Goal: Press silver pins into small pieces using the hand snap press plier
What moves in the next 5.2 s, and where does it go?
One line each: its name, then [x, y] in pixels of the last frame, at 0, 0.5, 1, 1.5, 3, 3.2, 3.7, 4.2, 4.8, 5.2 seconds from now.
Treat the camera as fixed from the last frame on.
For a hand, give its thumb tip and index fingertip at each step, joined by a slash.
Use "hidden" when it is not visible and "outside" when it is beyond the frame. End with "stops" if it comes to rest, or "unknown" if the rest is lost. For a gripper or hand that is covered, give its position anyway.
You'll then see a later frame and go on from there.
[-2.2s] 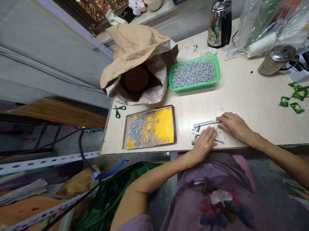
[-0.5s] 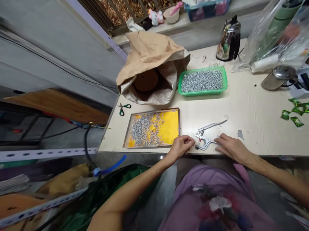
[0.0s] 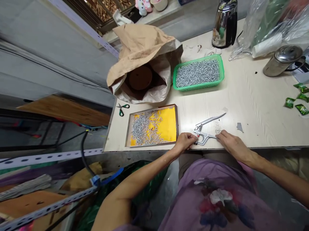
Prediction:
silver hand snap press plier: [203, 133] [203, 134] [203, 134] [205, 132] [202, 129] [199, 129] [199, 125] [198, 132] [202, 133] [202, 131]
left hand: [196, 138]/[196, 141] [199, 140]/[195, 142] [201, 139]/[195, 142] [204, 137]/[203, 132] [224, 144]/[223, 133] [218, 146]/[219, 137] [156, 124]/[159, 125] [155, 124]/[158, 127] [153, 124]/[154, 127] [188, 134]/[186, 134]
right hand: [219, 138]/[217, 141] [220, 137]/[217, 141] [214, 138]/[211, 119] [215, 134]/[210, 123] [217, 111]/[217, 113] [209, 125]/[205, 126] [199, 132]/[200, 137] [195, 97]/[195, 100] [215, 130]/[211, 129] [220, 134]/[215, 135]

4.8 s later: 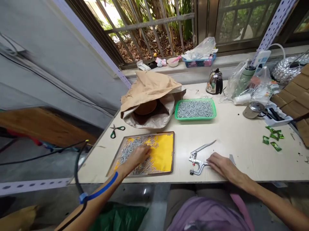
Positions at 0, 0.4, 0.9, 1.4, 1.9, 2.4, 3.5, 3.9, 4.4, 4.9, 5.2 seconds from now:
silver hand snap press plier: [199, 161] [198, 160] [198, 159] [198, 160] [198, 160] [204, 158] [195, 155] [195, 158] [197, 165] [198, 160] [198, 160]
small silver pin: hidden [184, 162] [193, 164] [193, 164] [193, 164] hidden hidden hidden hidden hidden hidden
left hand: [147, 149]/[148, 152] [184, 163]/[182, 163] [194, 166]/[192, 168] [193, 167]/[192, 169] [193, 166]/[192, 168] [202, 164]/[201, 155] [211, 167]/[213, 156] [221, 182]/[219, 165] [159, 149]/[160, 150] [155, 144]/[158, 145] [153, 146]/[158, 146]
right hand: [210, 159]/[206, 158] [215, 164]/[210, 165] [216, 165]/[211, 166] [215, 165]/[210, 166] [209, 164]/[205, 143] [211, 163]/[210, 151] [212, 154]/[211, 149] [201, 150]/[199, 150] [187, 153]/[185, 157] [183, 101]/[181, 99] [193, 136]/[190, 137]

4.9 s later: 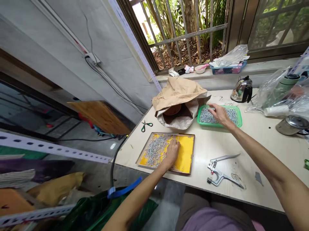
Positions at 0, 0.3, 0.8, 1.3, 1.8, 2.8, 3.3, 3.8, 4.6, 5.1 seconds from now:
silver hand snap press plier: [217, 171] [217, 171] [216, 172] [216, 171] [217, 172] [218, 171] [226, 172] [227, 171] [212, 165] [215, 173]
small silver pin: hidden hidden [208, 169] [210, 174] [211, 175] hidden hidden hidden hidden hidden
left hand: [176, 145]/[178, 146] [174, 147]/[178, 148] [205, 167]/[203, 171] [211, 176]/[207, 179] [210, 179]/[208, 179] [214, 175]/[213, 170] [225, 175]/[227, 168] [228, 173]/[230, 165] [207, 185]/[209, 186] [206, 184]/[210, 186]
right hand: [208, 109]/[206, 107] [215, 145]/[212, 145] [232, 181]/[228, 180] [234, 180]/[230, 183] [236, 182]/[229, 183] [229, 177]/[228, 166] [230, 176]/[228, 170] [232, 174]/[229, 163] [209, 180]/[210, 181] [205, 145]/[202, 144]

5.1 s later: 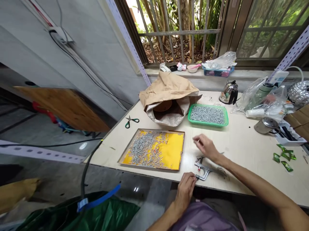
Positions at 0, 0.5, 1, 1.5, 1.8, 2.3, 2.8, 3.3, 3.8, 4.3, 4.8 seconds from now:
left hand: [194, 179]/[198, 180] [193, 178]/[198, 179] [193, 180]/[198, 180] [194, 179]/[197, 180] [193, 180]/[198, 179] [173, 153]/[174, 154] [163, 142]/[164, 144] [167, 145]/[170, 147] [199, 170]/[196, 173] [197, 173]/[196, 175] [197, 174]/[195, 177]
right hand: [195, 141]/[192, 141] [200, 114]/[200, 108] [193, 112]/[196, 107] [195, 111]/[198, 105] [202, 111]/[206, 106] [207, 119]/[204, 108] [209, 173]/[204, 165] [211, 169]/[208, 168] [213, 169]/[210, 172] [212, 170]/[210, 172] [208, 168]/[208, 169]

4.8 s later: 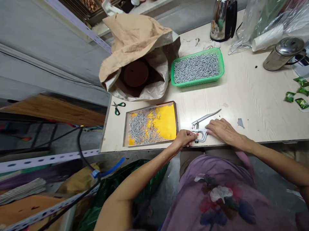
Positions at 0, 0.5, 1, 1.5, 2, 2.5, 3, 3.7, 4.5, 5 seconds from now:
silver hand snap press plier: [200, 130] [200, 129] [201, 130] [201, 130] [202, 131] [212, 126] [213, 128] [198, 125] stops
left hand: [197, 136]/[195, 139] [196, 137]/[197, 140] [198, 138]/[198, 140] [198, 139]/[198, 141] [198, 135]/[196, 137] [211, 131]/[212, 119] [212, 131]/[211, 130] [222, 137]/[222, 126] [157, 113]/[159, 116] [157, 113]/[159, 116]
right hand: [206, 129]/[207, 129] [205, 113]/[203, 117] [203, 118]/[202, 115] [209, 132]/[202, 115] [210, 131]/[208, 119] [217, 130]/[213, 120] [214, 128]/[216, 130] [210, 109]/[210, 110] [192, 94]/[189, 94] [202, 106]/[199, 105]

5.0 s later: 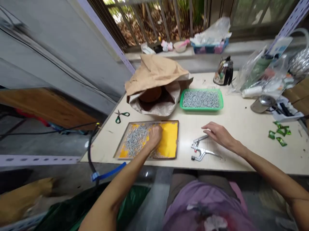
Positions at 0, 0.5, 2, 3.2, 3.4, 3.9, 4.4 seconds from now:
silver hand snap press plier: [199, 149] [199, 151] [200, 151] [209, 153] [209, 150] [197, 154] [195, 155]
small silver pin: hidden [191, 150] [195, 155] hidden hidden hidden hidden
left hand: [160, 130]/[160, 133] [188, 149]/[189, 151] [197, 157]/[193, 160] [208, 156]/[207, 154] [208, 155]/[208, 145] [224, 176]/[222, 159] [157, 134]/[159, 135]
right hand: [205, 131]/[201, 130] [212, 154]/[208, 156] [210, 155]/[208, 138] [214, 153]/[212, 156] [213, 154]/[211, 146] [204, 142]/[200, 144] [191, 141]/[189, 143]

